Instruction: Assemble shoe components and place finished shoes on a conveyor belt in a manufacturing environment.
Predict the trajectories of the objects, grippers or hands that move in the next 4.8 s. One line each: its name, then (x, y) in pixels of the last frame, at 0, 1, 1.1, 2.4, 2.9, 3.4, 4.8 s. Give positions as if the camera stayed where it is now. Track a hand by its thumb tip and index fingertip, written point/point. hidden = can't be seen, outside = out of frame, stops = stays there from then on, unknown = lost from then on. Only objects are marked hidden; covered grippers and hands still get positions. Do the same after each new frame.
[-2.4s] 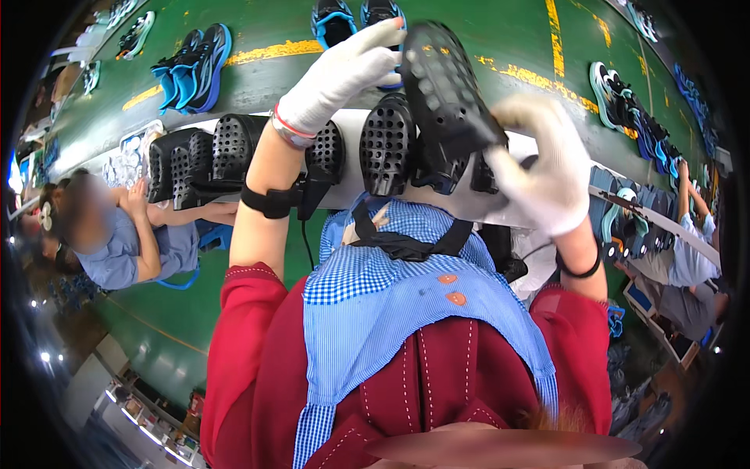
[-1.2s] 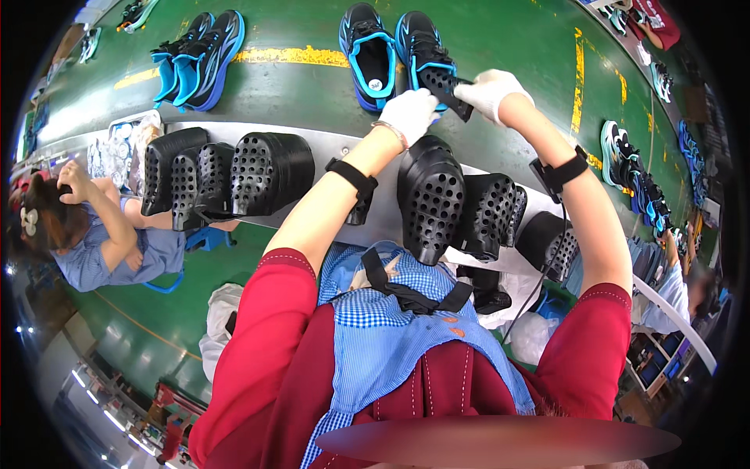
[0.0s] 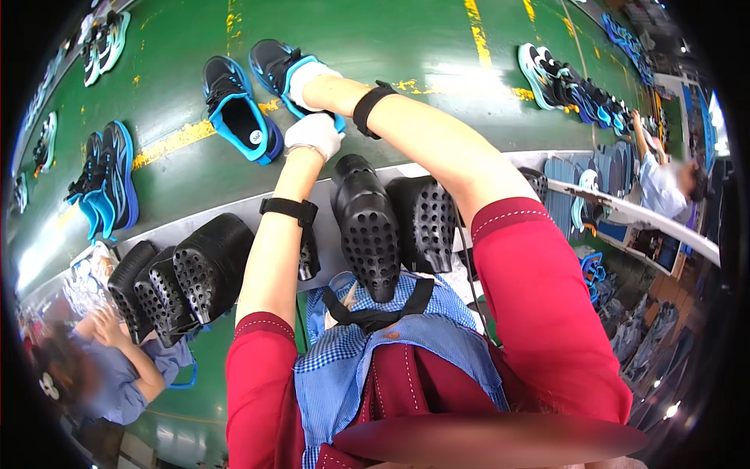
black and blue sneaker: (285, 73) (261, 101) stops
left hand: (339, 133)/(328, 126) (283, 176)/(268, 151) (282, 179)/(267, 154) (273, 189)/(261, 168) (274, 195)/(263, 173) (287, 194)/(277, 172) (304, 256)/(292, 235)
right hand: (273, 80)/(278, 73) (595, 178)/(593, 165) (600, 189)/(599, 175) (617, 222)/(622, 219) (602, 212)/(606, 207) (612, 217)/(617, 212) (547, 85)/(548, 83)

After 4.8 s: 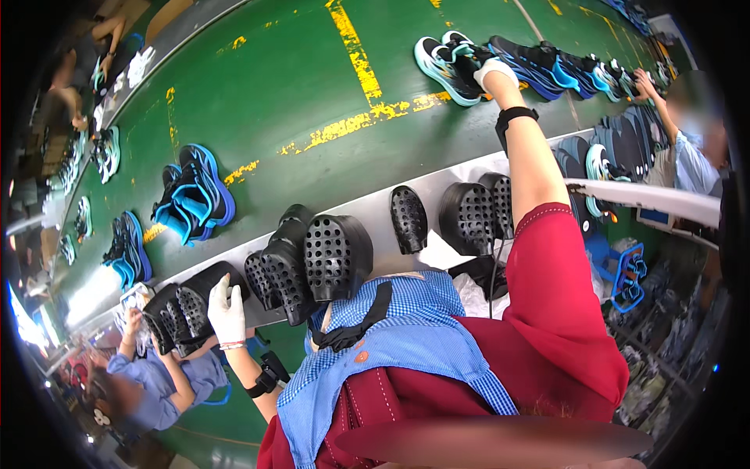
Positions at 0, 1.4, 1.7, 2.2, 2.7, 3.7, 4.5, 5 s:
black and mint sneaker: (445, 70) (249, 165) (249, 165) (249, 165) (249, 165) (275, 165) (273, 138) (273, 138)
black and mint sneaker: (469, 56) (333, 115) (334, 127) (329, 132) (328, 132) (346, 118) (332, 108) (332, 108)
left hand: (235, 290)/(227, 276) (219, 223)/(213, 206) (310, 139)/(308, 120) (318, 120)/(319, 109) (317, 118)/(316, 108) (253, 152)/(253, 142) (249, 242)/(244, 226) (266, 261)/(256, 245)
right hand: (479, 73)/(486, 71) (333, 151)/(343, 144) (341, 159)/(341, 152) (330, 162)/(332, 156) (324, 154)/(326, 146) (337, 158)/(335, 143) (324, 316)/(317, 298) (322, 312)/(314, 296)

